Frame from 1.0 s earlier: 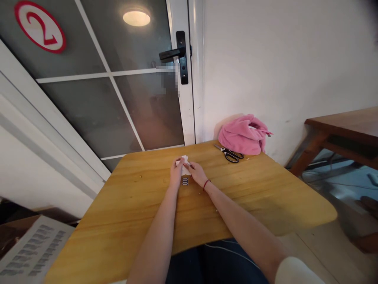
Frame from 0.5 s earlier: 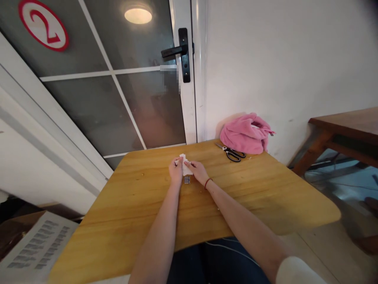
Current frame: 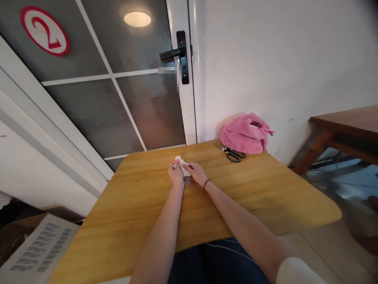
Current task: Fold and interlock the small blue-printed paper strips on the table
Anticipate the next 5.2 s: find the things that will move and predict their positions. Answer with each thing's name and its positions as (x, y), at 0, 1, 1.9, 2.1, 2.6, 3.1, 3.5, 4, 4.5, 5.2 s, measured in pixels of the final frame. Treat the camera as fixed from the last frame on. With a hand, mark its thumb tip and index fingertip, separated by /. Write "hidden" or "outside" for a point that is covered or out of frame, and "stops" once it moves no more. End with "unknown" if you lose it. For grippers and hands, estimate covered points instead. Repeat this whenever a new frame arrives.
stack of white paper pieces: (182, 166) (190, 161) (190, 163) (191, 163) (187, 162) (185, 163) (187, 163) (201, 158) (194, 162) (190, 165)
small blue-printed paper piece: (187, 181) (187, 181) (187, 181) (187, 181) (187, 181) (187, 181) (187, 181) (184, 171) (180, 161) hidden
left hand: (178, 159)/(178, 162) (186, 158)/(188, 162) (190, 160)/(189, 164) (190, 160)/(189, 164) (185, 158)/(184, 162) (182, 160)/(183, 162) (186, 159)/(185, 160) unknown
right hand: (183, 165)/(187, 172) (192, 159)/(191, 165) (191, 159)/(193, 163) (194, 157)/(195, 163) (200, 155)/(199, 161) (189, 163)/(189, 168) (190, 159)/(188, 166) (204, 154)/(200, 159) (195, 157)/(194, 163) (191, 160)/(190, 166)

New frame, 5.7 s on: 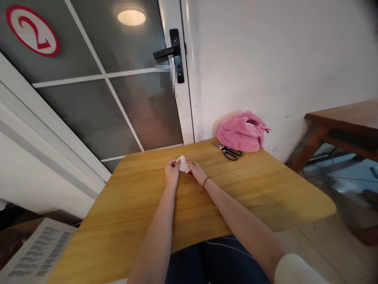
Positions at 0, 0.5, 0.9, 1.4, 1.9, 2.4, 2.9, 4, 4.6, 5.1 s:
left hand: (180, 160)/(179, 162) (182, 160)/(181, 163) (178, 159)/(178, 162) (183, 161)/(184, 163) (189, 160)/(189, 162) (174, 159)/(177, 162) (183, 160)/(185, 162) (187, 160)/(188, 163) (177, 158)/(179, 159) (180, 159)/(180, 159)
right hand: (185, 161)/(185, 168) (184, 163)/(185, 168) (184, 162)/(188, 169) (192, 155)/(192, 163) (190, 158)/(191, 166) (186, 161)/(191, 166) (190, 157)/(193, 164) (191, 157)/(190, 163) (182, 164)/(184, 171) (184, 163)/(185, 168)

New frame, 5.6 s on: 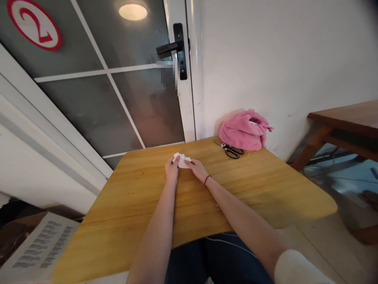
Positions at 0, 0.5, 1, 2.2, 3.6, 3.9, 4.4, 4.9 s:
stack of white paper pieces: (182, 161) (186, 158) (185, 161) (190, 165) (185, 157) (184, 161) (180, 160) (186, 160)
left hand: (180, 156)/(180, 158) (172, 157)/(173, 158) (182, 157)/(183, 157) (188, 159)/(192, 160) (177, 160)/(178, 154) (183, 157)/(184, 156) (173, 158)/(174, 159) (186, 159)/(187, 158)
right hand: (185, 160)/(188, 167) (190, 157)/(191, 164) (187, 160)/(189, 166) (192, 156)/(194, 162) (192, 154)/(193, 163) (186, 160)/(189, 168) stops

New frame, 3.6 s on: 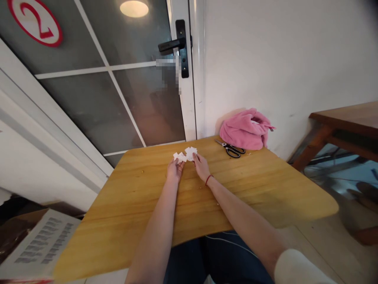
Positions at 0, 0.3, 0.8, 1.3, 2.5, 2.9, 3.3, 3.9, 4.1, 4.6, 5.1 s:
left hand: (178, 158)/(178, 153) (184, 156)/(184, 155) (174, 157)/(175, 158) (187, 158)/(188, 156) (185, 157)/(184, 154) (187, 156)/(187, 154) stops
right hand: (193, 153)/(193, 162) (187, 159)/(190, 167) (188, 157)/(191, 166) (189, 157)/(192, 166) (193, 155)/(193, 161) (189, 155)/(188, 158) (188, 157)/(188, 161) (191, 157)/(190, 157) stops

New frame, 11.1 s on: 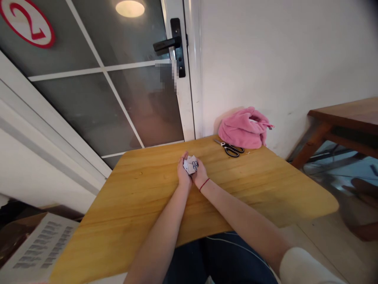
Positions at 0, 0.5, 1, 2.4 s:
left hand: (182, 158)/(186, 153) (176, 160)/(178, 156) (180, 159)/(183, 159) (172, 156)/(176, 154)
right hand: (193, 156)/(186, 157) (186, 161)/(182, 159) (188, 162)/(186, 161) (191, 160)/(188, 156)

